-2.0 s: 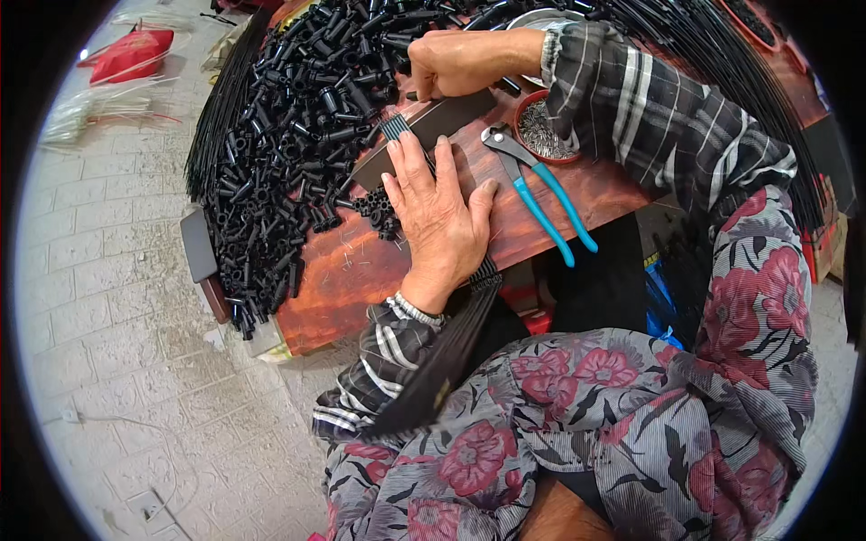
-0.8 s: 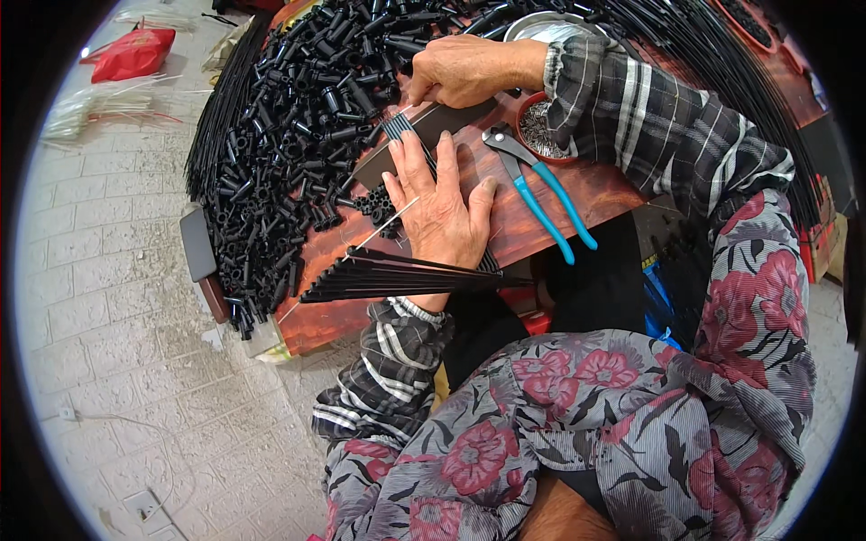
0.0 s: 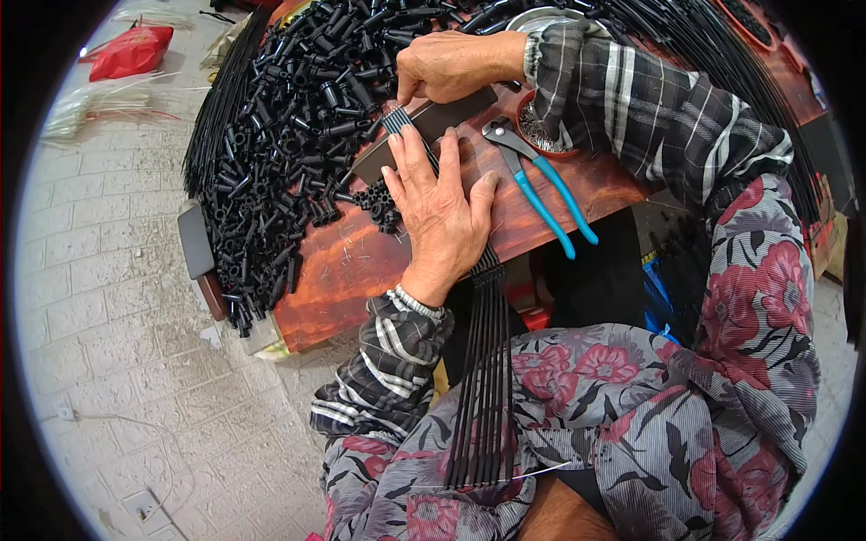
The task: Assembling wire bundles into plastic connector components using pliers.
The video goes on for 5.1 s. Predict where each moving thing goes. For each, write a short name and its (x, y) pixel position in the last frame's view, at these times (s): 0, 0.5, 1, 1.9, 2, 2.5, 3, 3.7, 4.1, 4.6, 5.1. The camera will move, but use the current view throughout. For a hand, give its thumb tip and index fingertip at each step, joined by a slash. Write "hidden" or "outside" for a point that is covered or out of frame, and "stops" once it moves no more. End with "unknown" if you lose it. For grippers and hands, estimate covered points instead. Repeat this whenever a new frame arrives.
bundle of hinged black ribs: (484, 270) (489, 278) (494, 287) (493, 281) (491, 280) (490, 279) (490, 279) hidden hidden (494, 280) (490, 283)
thin silver wire: (494, 481) (425, 382) (357, 266) (465, 471) (458, 448) (462, 454) (467, 461) hidden hidden (466, 443) (484, 483)
thin silver wire: hidden hidden hidden (425, 87) (418, 88) (401, 96) (401, 98) (398, 101) stops
right hand: (438, 100)/(412, 114) (395, 130)/(385, 120) (614, 40)/(607, 33) (480, 86)/(446, 88) (474, 89)/(434, 92) (472, 91)/(428, 98) (469, 90)/(427, 98) (463, 74)/(418, 94) (461, 86)/(418, 102) (460, 86)/(416, 96) (457, 89)/(412, 97)

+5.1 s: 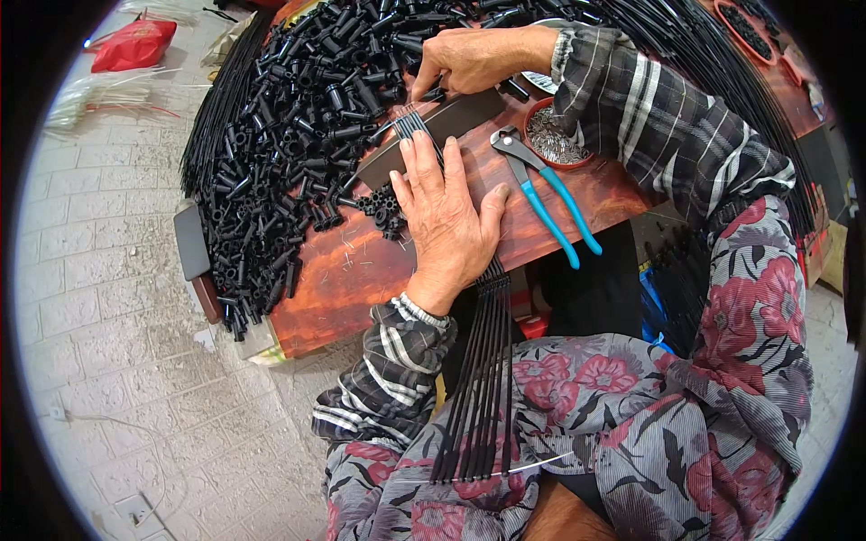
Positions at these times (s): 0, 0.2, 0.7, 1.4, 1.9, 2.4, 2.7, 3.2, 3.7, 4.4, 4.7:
thin silver wire: (487, 475) (474, 440) (414, 318) hidden hidden hidden (465, 432) hidden hidden hidden hidden

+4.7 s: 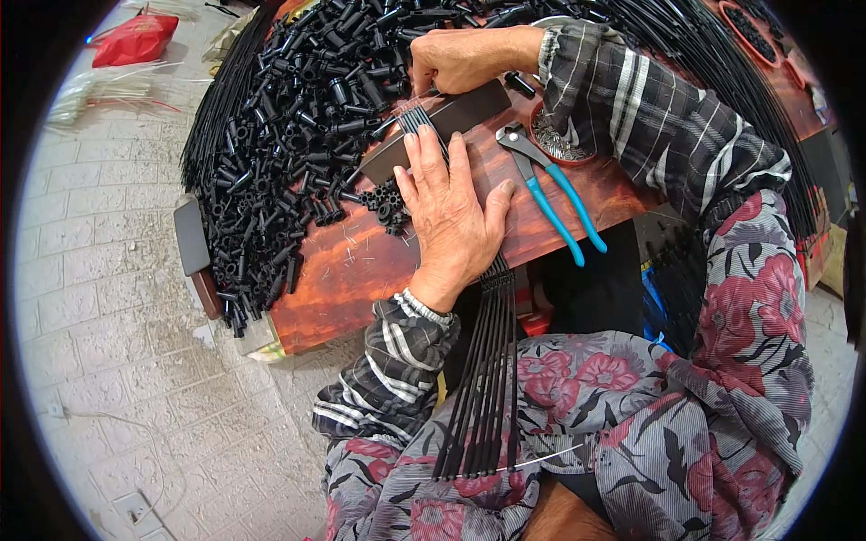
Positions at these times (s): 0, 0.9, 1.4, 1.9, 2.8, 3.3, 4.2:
bundle of hinged black ribs: hidden (495, 269) (457, 210) (485, 259) (454, 224) (600, 317) (570, 432)
thin silver wire: hidden (413, 248) hidden hidden (548, 202) hidden hidden
thin silver wire: (410, 107) hidden hidden hidden (563, 209) (542, 231) (504, 271)
right hand: (457, 92)/(433, 105) (547, 296)/(500, 259) (483, 298)/(490, 249) (506, 237)/(519, 197) (517, 246)/(475, 214) (609, 305)/(600, 273) (506, 351)/(492, 340)

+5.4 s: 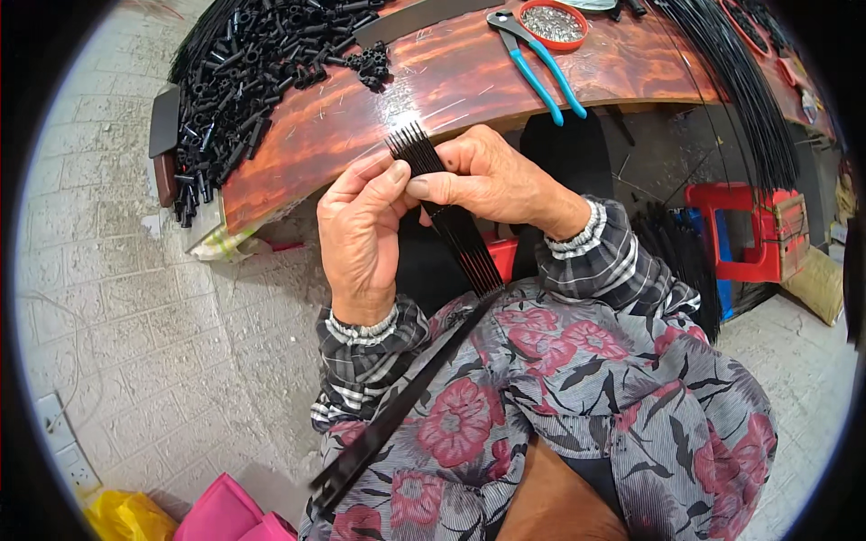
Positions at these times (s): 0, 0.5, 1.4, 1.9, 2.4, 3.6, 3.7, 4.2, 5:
bundle of hinged black ribs: (490, 291) (495, 288) (470, 296) (474, 292) (485, 290) hidden hidden (509, 288) hidden
thin silver wire: (413, 126) (417, 134) (421, 145) (418, 148) (421, 151) hidden hidden (433, 127) hidden
black plastic tube connector: hidden hidden hidden hidden (280, 77) (393, 129) stops
left hand: (402, 177)/(407, 162) (403, 177)/(403, 166) (255, 147)/(256, 145) (282, 136)/(272, 125) (296, 91)/(301, 72) (384, 143)/(388, 110) (384, 142)/(387, 110) (383, 130)/(386, 106) (388, 129)/(388, 104)
right hand: (423, 197)/(434, 214) (429, 197)/(429, 211) (436, 193)/(436, 215) (435, 199)/(434, 220) (438, 206)/(435, 221) unknown

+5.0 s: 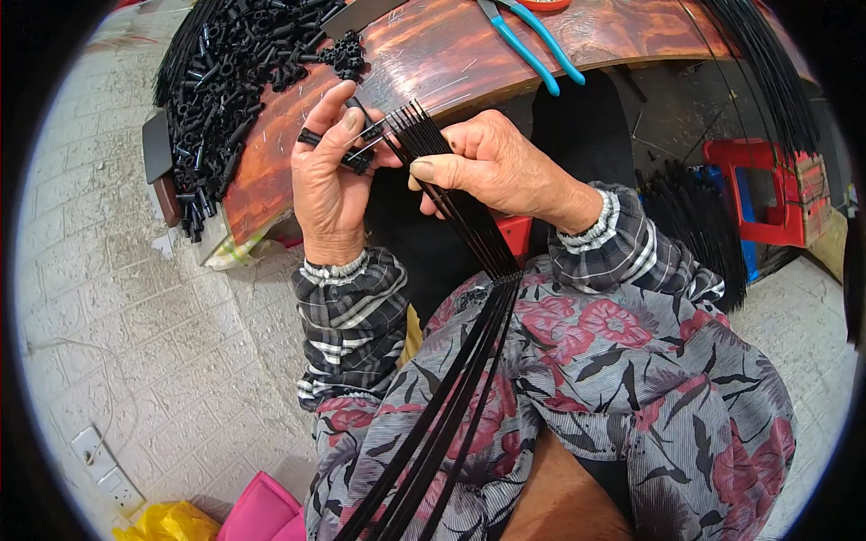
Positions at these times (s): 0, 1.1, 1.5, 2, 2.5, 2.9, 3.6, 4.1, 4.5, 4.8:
bundle of hinged black ribs: hidden (514, 273) (522, 263) (518, 257) (474, 253) (454, 273) (491, 259) (481, 262) stops
thin silver wire: hidden (413, 115) (440, 87) (426, 92) (411, 97) (391, 110) (410, 100) (391, 98) stops
black plastic connector with collar: (336, 149) outside outside outside (178, 62) (231, 117) (261, 93) (308, 132) (316, 126) (311, 125)
black plastic tube connector: (363, 119) outside outside outside hidden hidden hidden hidden hidden hidden
black plastic tube connector: hidden hidden hidden hidden hidden hidden (285, 93) (327, 101) (340, 98) (336, 94)
left hand: (358, 126)/(357, 97) outside outside outside (225, 42)/(227, 43) (261, 107)/(260, 104) (297, 103)/(295, 98) (317, 110)/(320, 89) (327, 105)/(330, 81) (320, 103)/(328, 78)

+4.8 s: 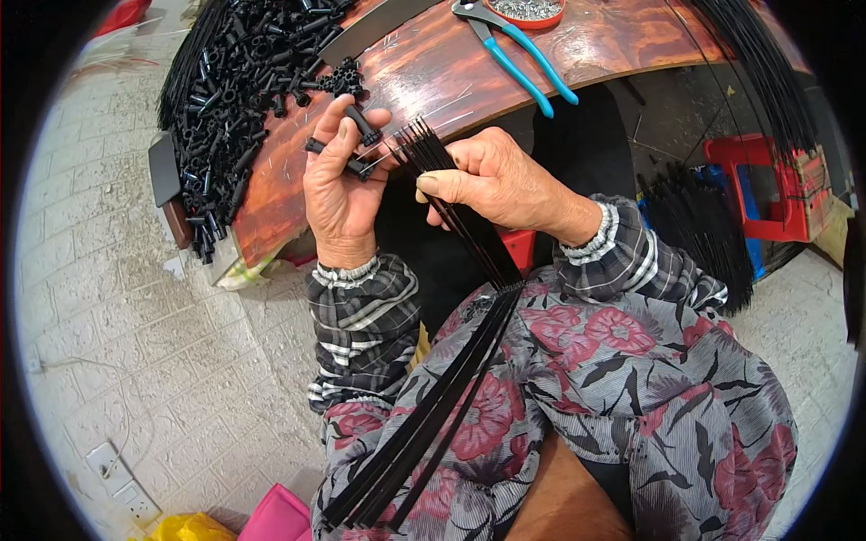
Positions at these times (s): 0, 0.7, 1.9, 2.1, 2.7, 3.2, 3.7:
black plastic connector with collar: (340, 157) (333, 157) (361, 167) (364, 167) (374, 166) (368, 176) (362, 188)
black plastic tube connector: (363, 126) (357, 123) (384, 131) (387, 127) (392, 121) (381, 119) (372, 130)
left hand: (348, 136)/(353, 109) (345, 136)/(343, 104) (384, 152)/(374, 118) (387, 148)/(372, 118) (390, 144)/(376, 118) (389, 136)/(394, 123) (379, 153)/(373, 140)
right hand: (434, 192)/(440, 210) (434, 191)/(441, 209) (437, 190)/(444, 207) (439, 188)/(447, 204) (440, 182)/(447, 197) (436, 179)/(453, 193) (411, 177)/(438, 184)

